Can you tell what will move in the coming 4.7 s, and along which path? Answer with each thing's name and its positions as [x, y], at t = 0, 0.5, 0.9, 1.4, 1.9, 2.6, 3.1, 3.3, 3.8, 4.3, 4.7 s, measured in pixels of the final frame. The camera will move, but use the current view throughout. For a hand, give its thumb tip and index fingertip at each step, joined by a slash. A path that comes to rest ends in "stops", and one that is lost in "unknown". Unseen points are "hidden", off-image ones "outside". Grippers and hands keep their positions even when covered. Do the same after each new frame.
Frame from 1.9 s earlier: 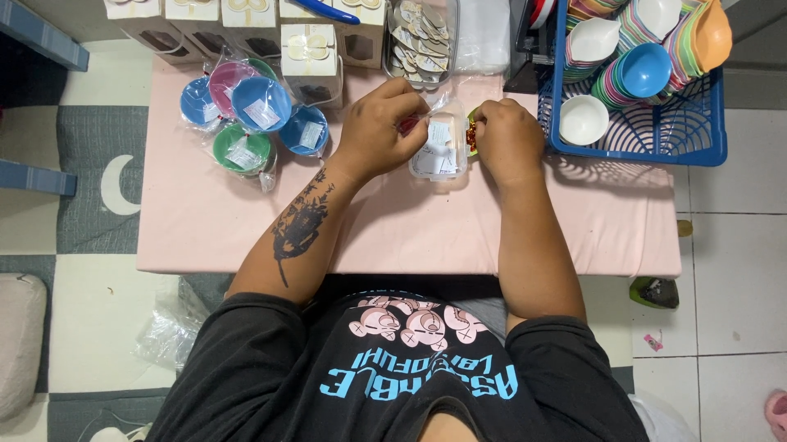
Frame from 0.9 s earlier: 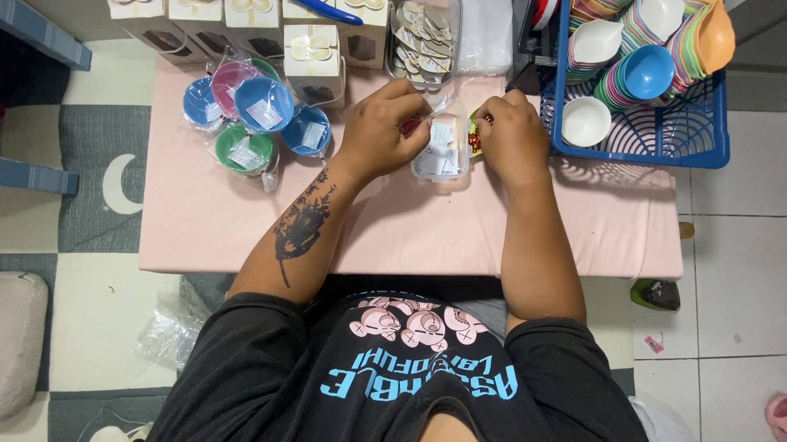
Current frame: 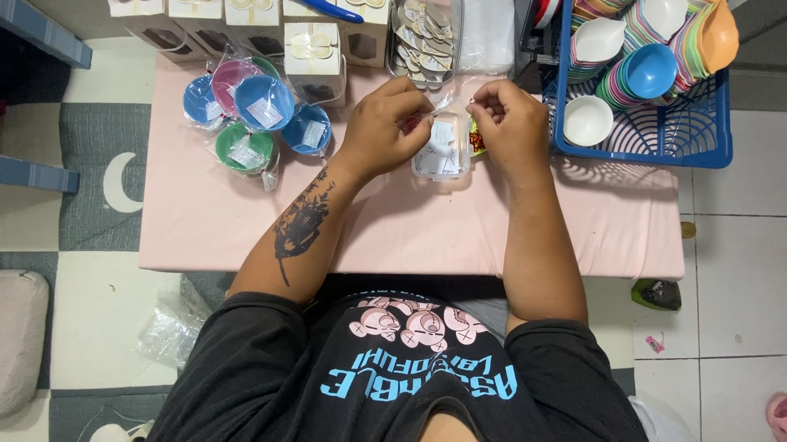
pink bowl in clear wrapper: [411, 124] [419, 136] [419, 136] [420, 136] [418, 134] [420, 139] [415, 130] [418, 130] [424, 135] stops
gold twist tie: [473, 103] [448, 115] [443, 117] [443, 116] [445, 112] [439, 115] [441, 122] [440, 121] [443, 111] stops
left hand: [427, 119]/[425, 117] [434, 122]/[441, 123] [437, 122]/[439, 121] [437, 120]/[437, 122] [433, 115]/[436, 118] [433, 117]/[439, 118] [438, 124]/[445, 123] [438, 125]/[443, 120] [434, 117]/[434, 107] [436, 112]/[444, 107] [436, 109]/[446, 101]
right hand: [471, 107]/[475, 100] [453, 107]/[458, 102] [443, 113]/[451, 106] [447, 112]/[450, 109] [454, 105]/[459, 109] [438, 119]/[445, 107] [437, 126]/[444, 107] [438, 125]/[444, 112] [445, 112]/[456, 107] [444, 112]/[454, 103] [447, 102]/[456, 97]

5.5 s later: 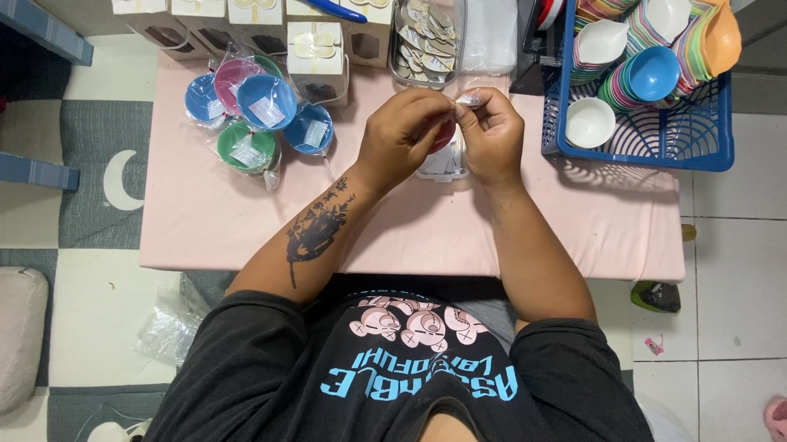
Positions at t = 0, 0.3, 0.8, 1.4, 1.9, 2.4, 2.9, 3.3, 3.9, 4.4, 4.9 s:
pink bowl in clear wrapper: [437, 133] [439, 132] [434, 137] [431, 147] [428, 146] [429, 151] [431, 151] [434, 136] [429, 139] stops
left hand: [447, 112]/[455, 107] [447, 112]/[453, 105] [448, 113]/[451, 100] [443, 116]/[445, 115] [438, 102]/[438, 104] [441, 106]/[441, 106] [443, 107]/[436, 115] [437, 106]/[431, 111] [441, 109]/[439, 109] [447, 112]/[441, 103] [452, 122]/[439, 111]
right hand: [459, 101]/[463, 100] [460, 103]/[465, 101] [453, 106]/[466, 108] [445, 113]/[455, 112] [445, 115]/[449, 109] [449, 112]/[461, 96] [447, 112]/[458, 100] [444, 111]/[444, 107] [441, 118]/[446, 107] [443, 120]/[450, 113] [449, 121]/[455, 112]

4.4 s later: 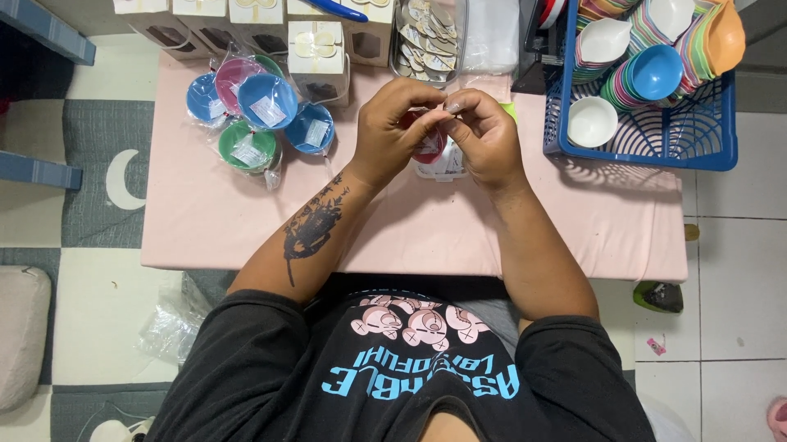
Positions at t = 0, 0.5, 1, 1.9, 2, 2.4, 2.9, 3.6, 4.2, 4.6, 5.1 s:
left hand: [447, 110]/[442, 101] [452, 120]/[439, 109] [447, 103]/[441, 108] [448, 106]/[440, 111] [446, 107]/[438, 113] [448, 110]/[441, 110] [448, 108]/[443, 109] [445, 121]/[440, 118] [448, 118]/[446, 109] [447, 120]/[447, 113] [451, 120]/[447, 102]
right hand: [443, 118]/[450, 111] [449, 120]/[456, 111] [461, 109]/[468, 104] [452, 110]/[454, 106] [454, 109]/[454, 106] [458, 109]/[457, 108] [456, 109]/[462, 108] [456, 118]/[458, 116] [458, 111]/[461, 109] [458, 110]/[462, 107] [465, 105]/[469, 103]

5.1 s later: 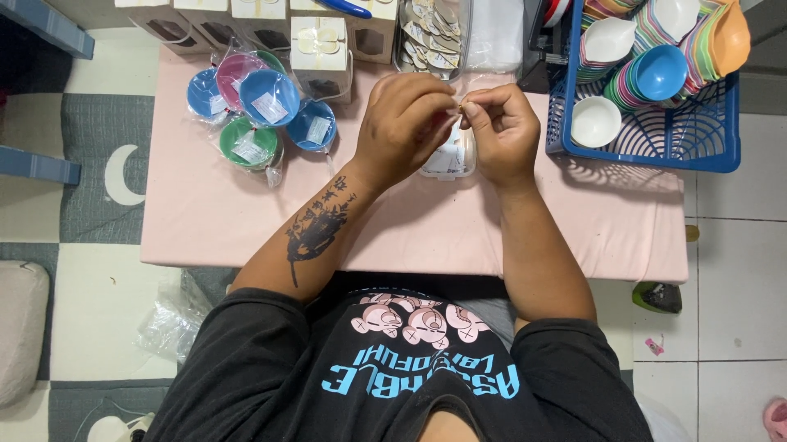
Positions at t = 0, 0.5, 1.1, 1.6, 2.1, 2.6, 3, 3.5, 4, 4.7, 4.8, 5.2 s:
pink bowl in clear wrapper: [433, 123] [435, 111] [445, 97] [495, 55] [452, 83] [434, 106] [430, 103] [395, 102] [121, 76] [163, 90] [170, 90] [189, 107]
gold twist tie: [461, 107] [469, 100] [479, 95] hidden hidden hidden hidden [435, 96] [118, 41] hidden hidden hidden
left hand: [454, 118]/[450, 100] [447, 110]/[436, 72] [422, 84]/[421, 59] [425, 87]/[420, 52] [434, 95]/[425, 57] [454, 125]/[445, 76] [451, 120]/[441, 72] [419, 123]/[408, 72] [169, 61]/[108, 55] [139, 91]/[137, 83] [150, 93]/[149, 82] [159, 98]/[169, 108]
right hand: [468, 104]/[472, 101] [476, 99]/[473, 88] [487, 91]/[488, 96] [521, 78]/[521, 89] [494, 88]/[497, 96] [480, 91]/[473, 102] [500, 78]/[488, 83] [499, 82]/[488, 80] [490, 84]/[479, 84] [480, 91]/[470, 95] [480, 90]/[471, 95] [474, 92]/[469, 96]

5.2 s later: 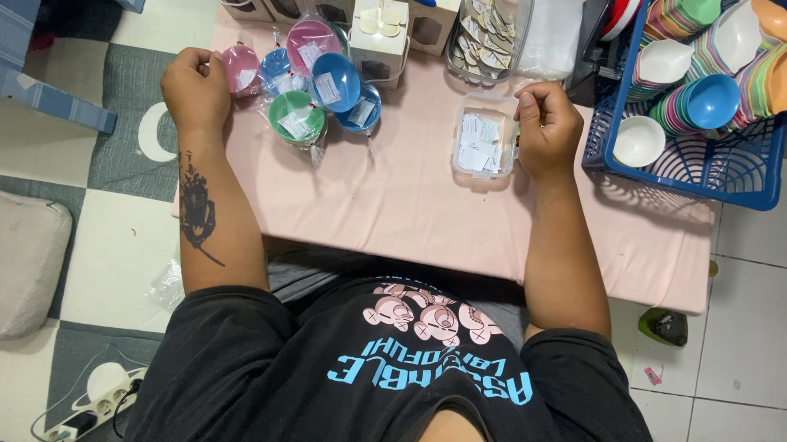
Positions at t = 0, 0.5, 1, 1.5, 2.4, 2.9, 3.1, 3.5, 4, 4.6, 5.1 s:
pink bowl in clear wrapper: [240, 70] [225, 48] [239, 34] [240, 27] stops
gold twist tie: hidden [198, 27] [210, 19] [215, 13] stops
clear tub of paper labels: [484, 141] [484, 141] [484, 141] [484, 141] [484, 141] [484, 141] [484, 141] [484, 141] [481, 135] [473, 131] [475, 132]
clear plastic bag: hidden hidden hidden hidden hidden hidden hidden hidden [539, 63] [538, 72] [538, 79]
left hand: [212, 57]/[220, 69] [194, 50]/[192, 54] [229, 51]/[229, 49] [191, 24]/[203, 29] [479, 137]/[483, 136] [482, 145]/[485, 140] [481, 144]/[483, 140] [482, 144]/[484, 138] [490, 171]/[472, 156] [486, 156]/[469, 148] [480, 126]/[481, 112]
right hand: [527, 93]/[520, 97] [525, 94]/[520, 97] [523, 95]/[520, 100] [550, 98]/[543, 86] [557, 103]/[544, 64] [549, 64]/[548, 53] [533, 74]/[544, 43] [541, 61]/[545, 73] [542, 81]/[548, 94] [544, 90]/[544, 88] [577, 75]/[572, 67]

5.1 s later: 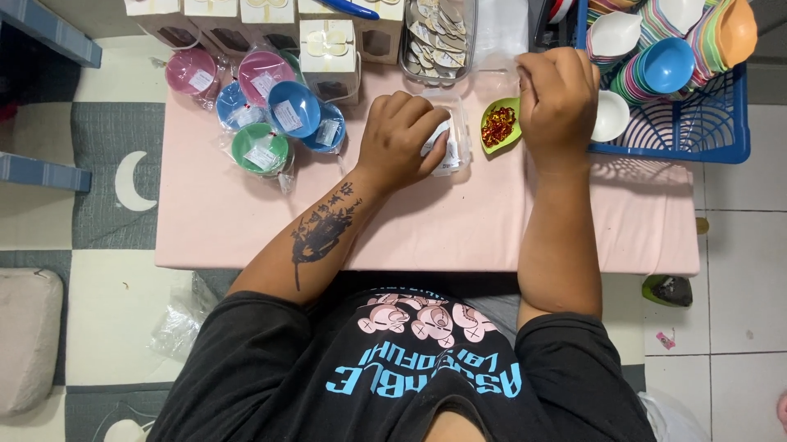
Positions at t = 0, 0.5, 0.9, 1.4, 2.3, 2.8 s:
clear plastic bag: [492, 76] [468, 88] [465, 89] [433, 97] [435, 100] [445, 106]
clear plastic bag: hidden hidden hidden [508, 53] [522, 39] [520, 40]
left hand: [444, 131]/[442, 117] [436, 113]/[424, 69] [419, 98]/[422, 96] [400, 93]/[396, 106] [391, 97]/[390, 81] [408, 115]/[418, 97]
right hand: [530, 66]/[523, 59] [538, 64]/[538, 65] [523, 66]/[518, 65] [528, 62]/[524, 71] [520, 75]/[525, 47] [475, 102]/[481, 93]

